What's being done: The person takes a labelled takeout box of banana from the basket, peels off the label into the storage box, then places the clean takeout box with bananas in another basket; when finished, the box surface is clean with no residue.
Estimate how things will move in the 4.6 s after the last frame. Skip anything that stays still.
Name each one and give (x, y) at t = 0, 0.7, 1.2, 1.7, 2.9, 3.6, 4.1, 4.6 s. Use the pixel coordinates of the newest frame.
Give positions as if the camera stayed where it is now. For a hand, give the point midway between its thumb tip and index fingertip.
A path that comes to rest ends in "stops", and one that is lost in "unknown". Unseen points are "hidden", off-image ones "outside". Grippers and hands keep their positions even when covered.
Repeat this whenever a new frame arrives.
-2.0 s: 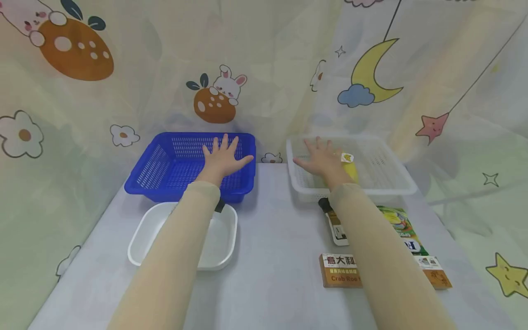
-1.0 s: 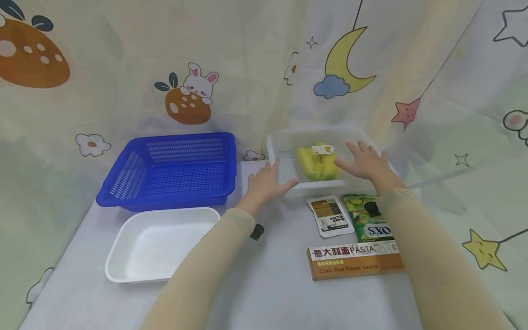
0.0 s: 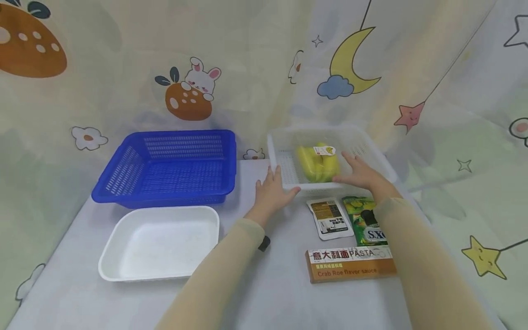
clear plastic box of bananas: (318, 162) (318, 162) (318, 161) (324, 153) (300, 171) (296, 197) (292, 204) (282, 203)
white banana label sticker: (324, 150) (324, 150) (323, 149) (331, 139) (307, 154) (298, 180) (293, 186) (285, 188)
right hand: (340, 165) (340, 165) (341, 163) (350, 154) (337, 172) (332, 195) (340, 189) (336, 179)

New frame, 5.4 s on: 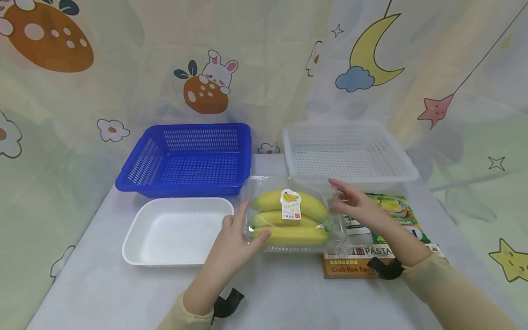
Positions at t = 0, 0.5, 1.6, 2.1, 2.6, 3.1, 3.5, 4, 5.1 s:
clear plastic box of bananas: (290, 216) (282, 219) (280, 225) stops
white banana label sticker: (290, 204) (282, 210) (281, 217) (281, 216) (282, 216) (281, 216) stops
left hand: (260, 216) (253, 223) (251, 230) (252, 229) (250, 232) (251, 232) (250, 235) (250, 235) (264, 226)
right hand: (333, 192) (319, 200) (316, 208) (316, 207) (317, 206) (316, 208) (315, 208) (314, 208) (286, 216)

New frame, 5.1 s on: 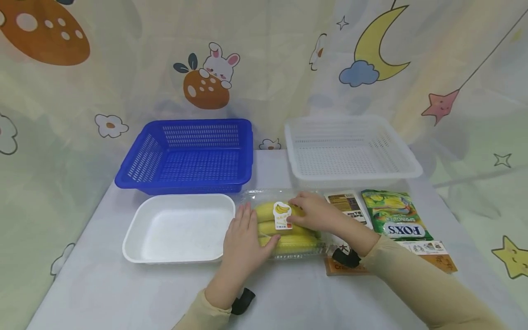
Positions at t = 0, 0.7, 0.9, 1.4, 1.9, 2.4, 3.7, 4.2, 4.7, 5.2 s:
white banana label sticker: (282, 216) (281, 217) (281, 217) (282, 215) (280, 214) (277, 214) (260, 213) (217, 212) (193, 217) (181, 226)
right hand: (290, 214) (287, 214) (286, 214) (287, 210) (286, 206) (284, 208) (269, 208) (222, 204) (193, 207) (181, 217)

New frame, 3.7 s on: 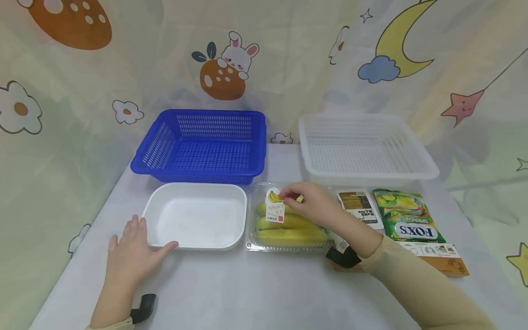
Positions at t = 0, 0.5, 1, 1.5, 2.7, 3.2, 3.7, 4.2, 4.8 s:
white banana label sticker: (275, 205) (233, 202) (209, 206) (195, 214) (204, 221) stops
left hand: (159, 231) (158, 231) (160, 233) (159, 233) (159, 231) (158, 232) (163, 228) (222, 214) (261, 219)
right hand: (283, 202) (236, 195) (207, 197) (194, 206) (206, 212) (194, 202) (262, 169) (321, 176) (346, 191)

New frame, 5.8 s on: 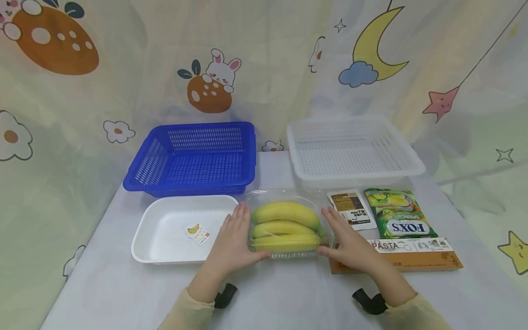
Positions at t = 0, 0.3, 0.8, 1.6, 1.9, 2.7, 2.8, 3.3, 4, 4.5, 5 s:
clear plastic box of bananas: (285, 225) (285, 225) (285, 225) (286, 219) (269, 193) (218, 148) (216, 147) (204, 151) (204, 156) (205, 158) (205, 161)
right hand: (321, 230) (321, 231) (320, 231) (324, 224) (307, 200) (250, 148) (244, 147) (227, 149) (224, 155) stops

